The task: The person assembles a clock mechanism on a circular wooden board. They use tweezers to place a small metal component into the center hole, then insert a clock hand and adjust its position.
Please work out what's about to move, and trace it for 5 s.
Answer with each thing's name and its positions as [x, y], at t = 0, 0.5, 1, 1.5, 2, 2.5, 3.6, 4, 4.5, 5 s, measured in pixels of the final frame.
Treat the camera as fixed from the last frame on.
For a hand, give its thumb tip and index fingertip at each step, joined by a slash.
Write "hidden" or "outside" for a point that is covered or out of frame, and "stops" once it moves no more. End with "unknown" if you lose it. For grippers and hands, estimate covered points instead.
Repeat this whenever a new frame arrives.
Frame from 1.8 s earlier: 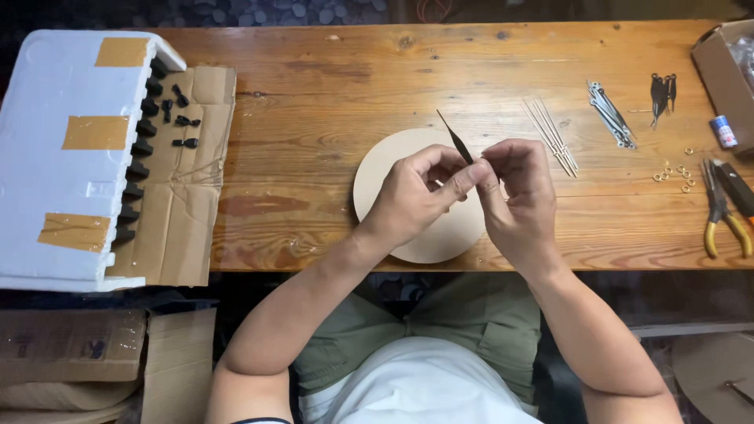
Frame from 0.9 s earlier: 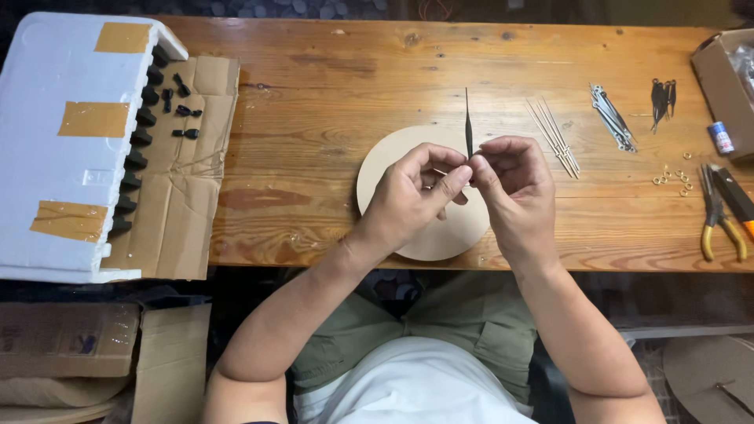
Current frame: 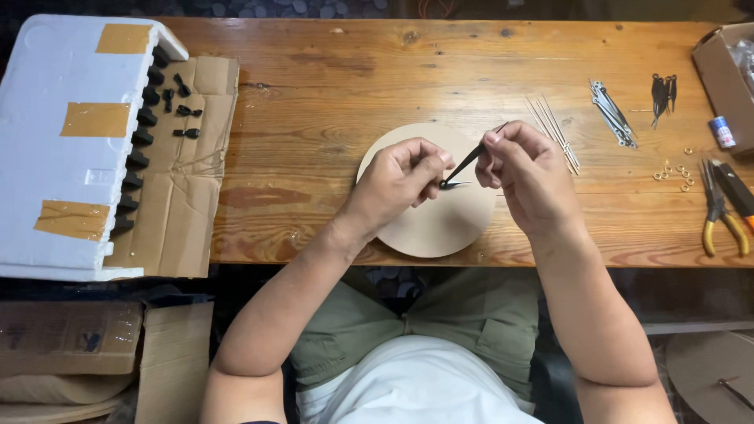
long black clock hand: [470, 157] [473, 151] [466, 165] [459, 181] [470, 191] [460, 191] [447, 188] stops
left hand: [443, 160]/[447, 168] [444, 170]/[449, 168] [432, 171]/[438, 167] [435, 182]/[437, 183] [418, 208]/[416, 171] [421, 235]/[398, 185] [417, 189]/[418, 184] [422, 185]/[423, 182] stops
right hand: [486, 136]/[488, 144] [500, 138]/[501, 152] [483, 166]/[494, 147] [465, 183]/[463, 181] [460, 189]/[458, 182] [453, 192]/[450, 185] [449, 192]/[442, 185] [448, 190]/[442, 186] [441, 181]/[445, 178] [439, 184]/[448, 183]

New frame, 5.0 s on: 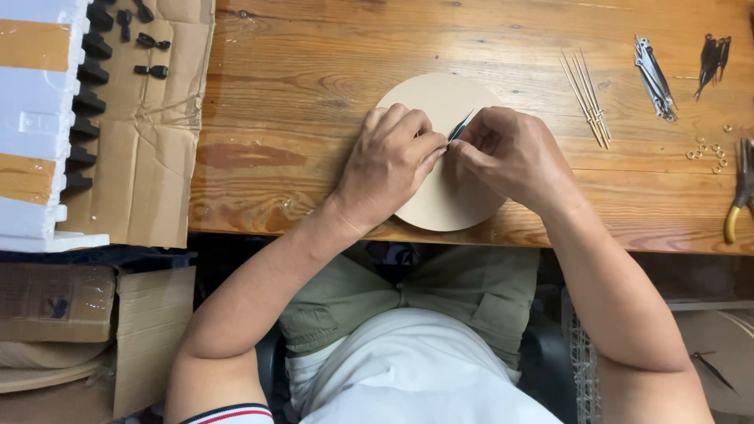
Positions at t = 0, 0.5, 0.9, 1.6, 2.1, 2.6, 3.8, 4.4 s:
left hand: [441, 151]/[438, 149] [429, 160]/[428, 161] stops

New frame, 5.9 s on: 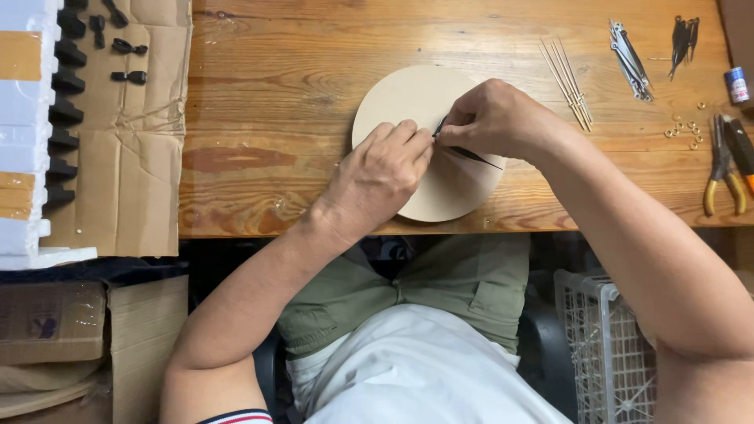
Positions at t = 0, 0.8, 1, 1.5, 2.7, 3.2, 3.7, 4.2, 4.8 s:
right hand: [441, 137]/[452, 139] [443, 134]/[452, 138] [447, 133]/[459, 147] [442, 134]/[455, 145] [444, 134]/[458, 147] [444, 134]/[458, 149] [447, 134]/[476, 135] [453, 132]/[479, 139] [445, 137]/[457, 148]

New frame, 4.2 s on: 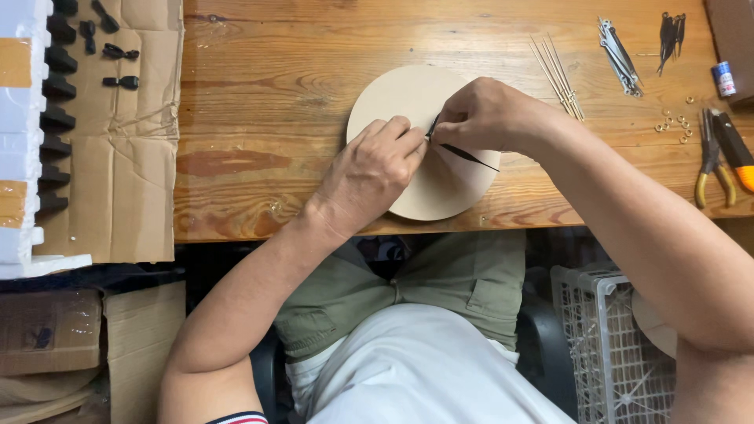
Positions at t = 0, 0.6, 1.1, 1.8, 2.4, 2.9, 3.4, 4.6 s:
long black clock hand: [463, 154] [460, 158] [458, 160] [456, 161] [456, 161] [457, 160] [458, 159] [440, 172]
left hand: [401, 137]/[410, 155] [399, 137]/[412, 148] [399, 141]/[408, 155] [403, 144]/[407, 158] [403, 142]/[408, 161] [401, 144]/[406, 161] [404, 144]/[408, 160] [419, 141]/[418, 143]
right hand: [446, 131]/[472, 137] [438, 136]/[451, 147] [439, 138]/[448, 146] [436, 138]/[442, 145] [436, 137]/[445, 146] [436, 136]/[452, 144] [437, 135]/[459, 144] [434, 140]/[441, 141]

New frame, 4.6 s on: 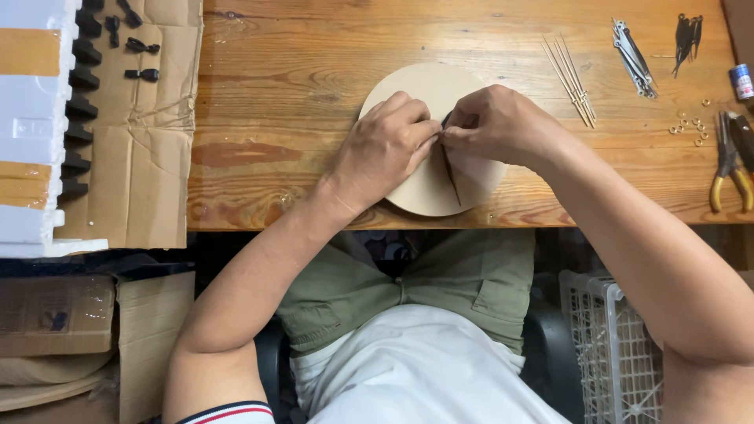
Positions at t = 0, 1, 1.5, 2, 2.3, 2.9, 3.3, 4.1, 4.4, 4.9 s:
long black clock hand: [450, 168] [469, 142] [468, 142] [470, 143] [465, 141] [475, 140] [473, 139] [470, 136] [469, 136] [538, 101]
left hand: [430, 137]/[428, 139] [426, 143]/[422, 141] [431, 142]/[428, 139] [430, 137]/[423, 144] [426, 138]/[424, 142] [427, 140]/[425, 142] [425, 141]/[428, 141] [433, 146]/[429, 140] [425, 148]/[430, 133] [439, 191]/[403, 121]
right hand: [445, 136]/[452, 139] [449, 144]/[449, 136] [445, 142]/[447, 135] [450, 142]/[448, 136] [455, 144]/[448, 136] [460, 143]/[443, 137] [458, 145]/[442, 137] [446, 142]/[447, 131] [448, 144]/[451, 133] [506, 96]/[508, 84]

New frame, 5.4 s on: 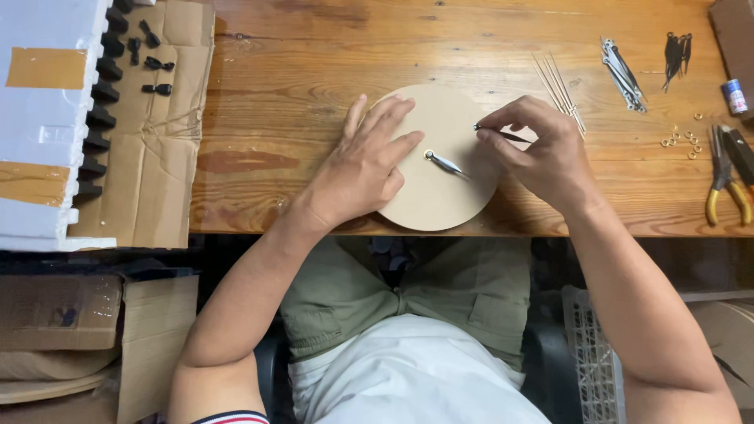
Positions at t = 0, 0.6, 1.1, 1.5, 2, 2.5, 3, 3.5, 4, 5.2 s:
long black clock hand: [510, 137] [471, 149] [467, 152] [464, 151] [466, 151] [464, 155] [465, 162] stops
left hand: [389, 172]/[418, 140] [419, 182]/[418, 151] [413, 175]/[420, 161] [418, 163]/[415, 131] [424, 154]/[418, 128] [429, 152]/[418, 152] [423, 154]/[422, 156] stops
right hand: [482, 133]/[483, 125] [445, 157]/[446, 146] [440, 159]/[440, 148] [439, 161]/[439, 149] [442, 160]/[437, 149] [439, 155]/[438, 155] [437, 150]/[449, 155] stops

